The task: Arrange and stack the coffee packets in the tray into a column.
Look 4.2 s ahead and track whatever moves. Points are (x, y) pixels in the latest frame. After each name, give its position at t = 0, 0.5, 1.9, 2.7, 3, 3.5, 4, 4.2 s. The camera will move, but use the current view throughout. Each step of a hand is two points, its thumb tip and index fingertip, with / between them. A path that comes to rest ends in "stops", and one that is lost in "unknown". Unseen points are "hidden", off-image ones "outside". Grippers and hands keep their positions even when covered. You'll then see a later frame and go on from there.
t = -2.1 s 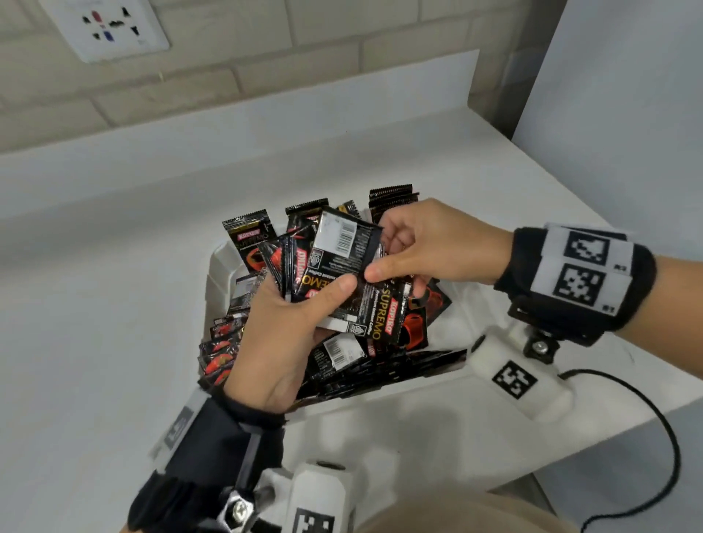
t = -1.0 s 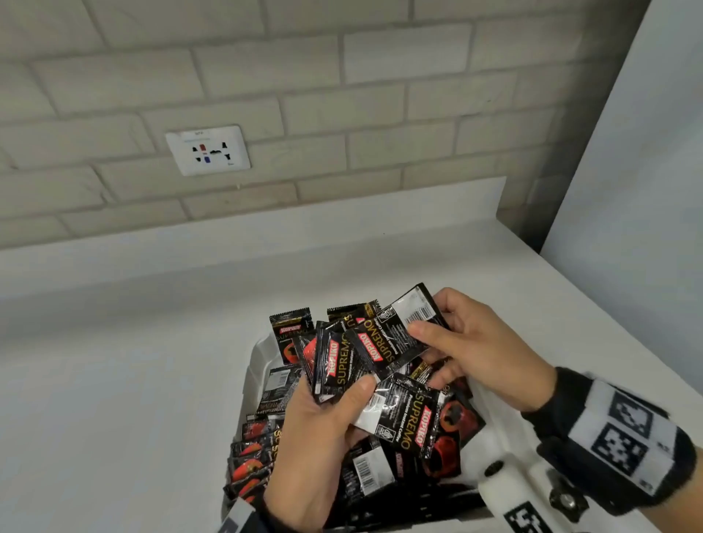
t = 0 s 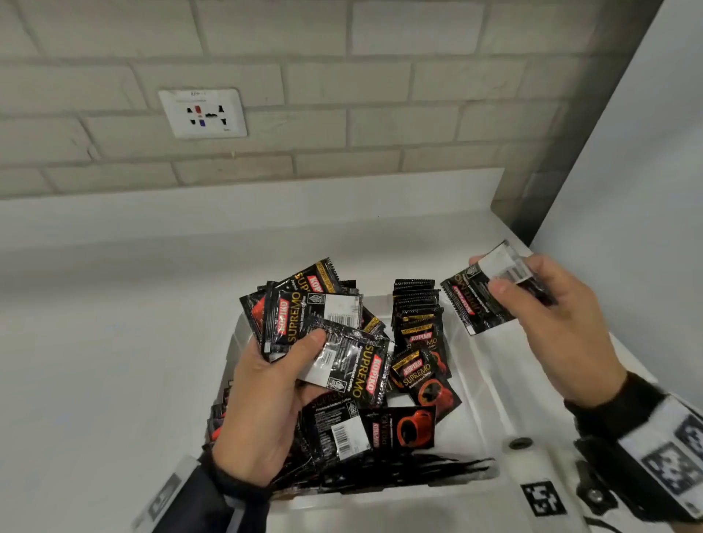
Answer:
bunch of black coffee packets: (316, 330) (315, 331) (284, 329) (293, 326) (292, 325) (293, 326) (311, 329) (318, 328)
black Kopiko coffee packet: (494, 288) (490, 315) (396, 369) (431, 354) (428, 361) (428, 359) (428, 361) (412, 379)
left hand: (324, 336)/(319, 311) (320, 335)/(315, 308) (293, 345)/(284, 314) (305, 345)/(295, 316) (303, 347)/(294, 314) (302, 351)/(293, 317) (329, 361)/(308, 304) (330, 339)/(316, 306)
right hand: (480, 274)/(486, 276) (460, 313)/(453, 319) (415, 371)/(374, 356) (430, 344)/(428, 333) (428, 335)/(407, 317) (420, 350)/(406, 309) (417, 345)/(404, 299) (403, 296)/(397, 283)

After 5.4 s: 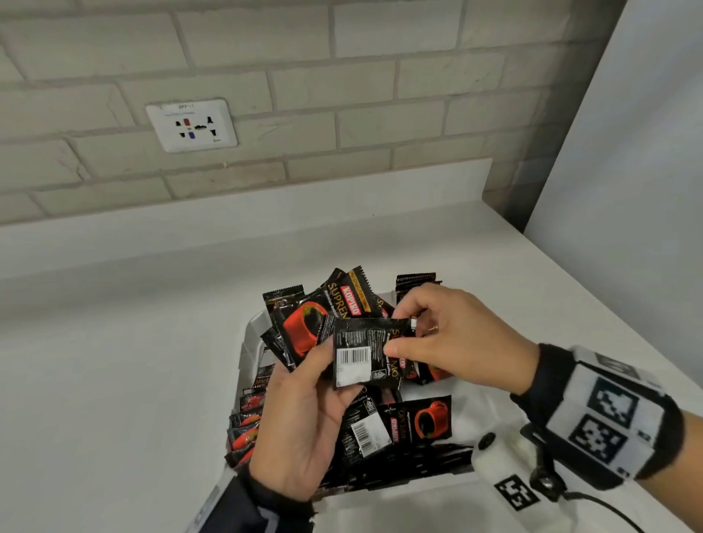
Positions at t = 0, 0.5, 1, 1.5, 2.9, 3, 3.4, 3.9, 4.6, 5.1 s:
bunch of black coffee packets: (324, 316) (318, 325) (362, 343) (327, 339) (373, 358) (372, 356) (349, 345) (365, 349) (362, 341) (368, 339)
black Kopiko coffee packet: (371, 349) (417, 321) (393, 290) (371, 326) (415, 366) (415, 342) (448, 349) (445, 358) (459, 373) (459, 373)
black Kopiko coffee packet: hidden hidden hidden hidden hidden hidden hidden hidden (415, 306) (439, 322)
left hand: (343, 338)/(358, 321) (312, 327)/(319, 326) (352, 332)/(334, 297) (356, 353)/(378, 357) (387, 366)/(396, 349) (382, 363)/(391, 343) (329, 347)/(337, 333) (347, 352)/(355, 334) (354, 346)/(360, 333) (360, 344)/(365, 328)
right hand: (375, 346)/(388, 327) (422, 314)/(416, 291) (420, 312)/(401, 303) (359, 407)/(347, 396) (390, 330)/(387, 331) (396, 307)/(396, 307) (446, 330)/(438, 325) (432, 326)/(422, 314) (406, 284)/(398, 285) (437, 329)/(422, 304)

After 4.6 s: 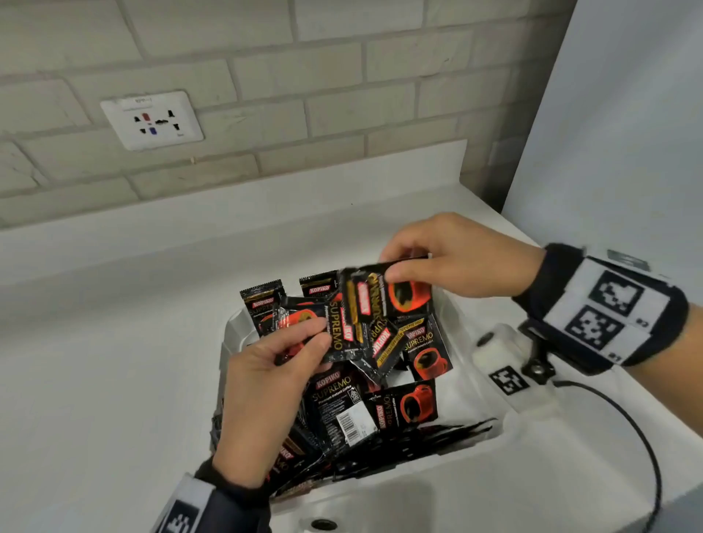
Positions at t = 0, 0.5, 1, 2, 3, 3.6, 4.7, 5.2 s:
bunch of black coffee packets: (338, 332) (346, 330) (340, 327) (316, 323) (349, 326) (342, 333) (321, 343) (325, 347)
black Kopiko coffee packet: (389, 292) (417, 306) (381, 330) (422, 343) (427, 367) stops
small stack of black coffee packets: hidden hidden hidden hidden hidden hidden (356, 320) (396, 308)
left hand: (331, 338)/(336, 324) (338, 335)/(342, 318) (376, 344)/(383, 331) (308, 333)/(307, 318) (351, 341)/(299, 274) (361, 351)/(311, 299) (348, 340)/(364, 324) (327, 326)/(341, 328)
right hand: (381, 271)/(374, 273) (416, 313)/(401, 290) (380, 310)/(377, 290) (422, 321)/(419, 318) (392, 312)/(376, 300) (360, 329)/(361, 295) (355, 327)/(355, 297) (405, 315)/(383, 297)

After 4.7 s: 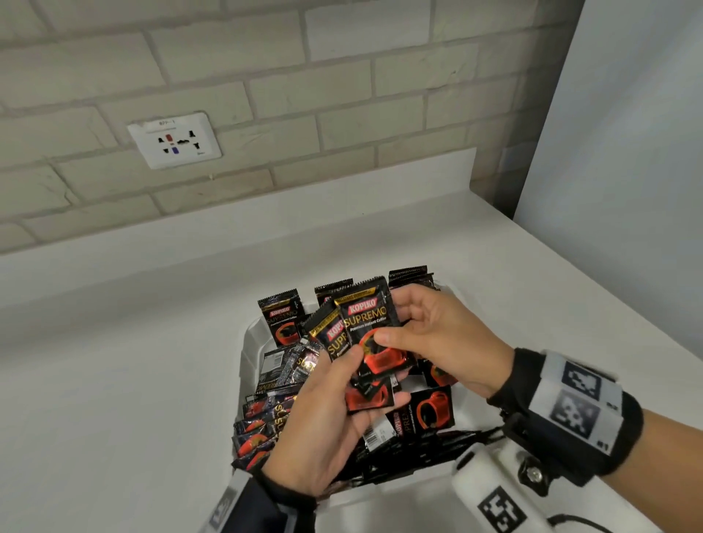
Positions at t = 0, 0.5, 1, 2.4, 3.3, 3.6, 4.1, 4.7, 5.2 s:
bunch of black coffee packets: (338, 349) (341, 353) (333, 340) (342, 346) (312, 345) (310, 345) (315, 345) (345, 347) (355, 338)
small stack of black coffee packets: (371, 327) (410, 315) (391, 343) (389, 354) (455, 333) (446, 361) (443, 357) (454, 367) (454, 367)
black Kopiko coffee packet: hidden hidden hidden hidden (319, 349) (317, 351) (321, 350) (363, 350) (405, 336)
left hand: (365, 346)/(380, 331) (343, 334)/(357, 335) (371, 356)/(367, 330) (389, 369)/(373, 334) (346, 355)/(336, 326) (345, 357)/(335, 330) (348, 354)/(339, 329) (369, 342)/(379, 328) (397, 358)/(394, 331)
right hand: (370, 334)/(370, 305) (419, 322)/(397, 305) (388, 349)/(386, 324) (378, 350)/(383, 324) (441, 319)/(435, 314) (428, 339)/(429, 331) (424, 328)/(411, 307) (374, 335)/(370, 305) (405, 320)/(410, 304)

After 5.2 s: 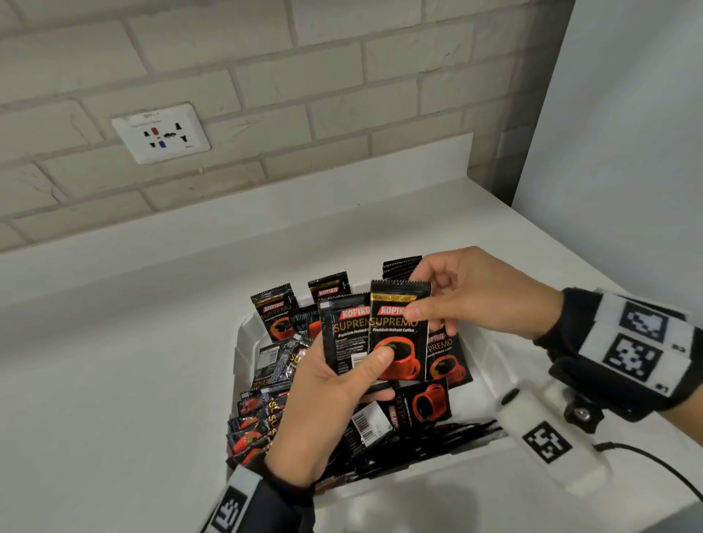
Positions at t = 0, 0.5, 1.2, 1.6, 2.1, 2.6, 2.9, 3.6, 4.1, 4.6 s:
bunch of black coffee packets: (346, 333) (326, 346) (356, 314) hidden hidden hidden hidden hidden hidden hidden
black Kopiko coffee packet: (398, 330) (420, 307) (392, 326) (390, 332) (440, 314) (438, 355) (436, 349) (447, 351) (440, 342) (441, 341)
left hand: (388, 353)/(387, 324) (303, 319)/(346, 306) (361, 337)/(388, 325) (385, 357)/(396, 322) (367, 354)/(361, 309) (427, 390)/(445, 356) (451, 402)/(459, 369) (495, 422)/(457, 376) (417, 327)/(404, 295) (443, 328)/(420, 294)
right hand: (397, 314)/(402, 297) (428, 297)/(429, 284) (391, 307)/(397, 286) (389, 315)/(379, 256) (432, 309)/(430, 297) (438, 341)/(421, 329) (433, 329)/(414, 311) (466, 353)/(450, 371) (456, 373)/(457, 385) (452, 384)/(436, 391)

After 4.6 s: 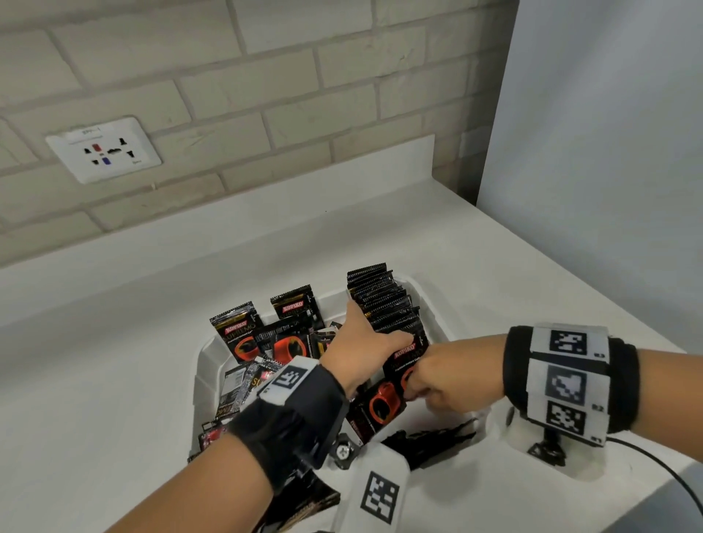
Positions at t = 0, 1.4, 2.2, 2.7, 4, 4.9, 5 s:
black Kopiko coffee packet: (409, 352) (396, 358) stops
left hand: (410, 337)/(386, 303) (332, 255)/(343, 255) outside/(323, 463) (277, 461)/(293, 409) (337, 372)/(305, 325) (326, 381)/(311, 325) (327, 382)/(312, 326)
right hand: (423, 394)/(409, 401) (407, 267)/(389, 258) (414, 458)/(380, 418) (367, 417)/(334, 384) (376, 452)/(340, 414) (403, 376)/(410, 391) (403, 382)/(408, 395)

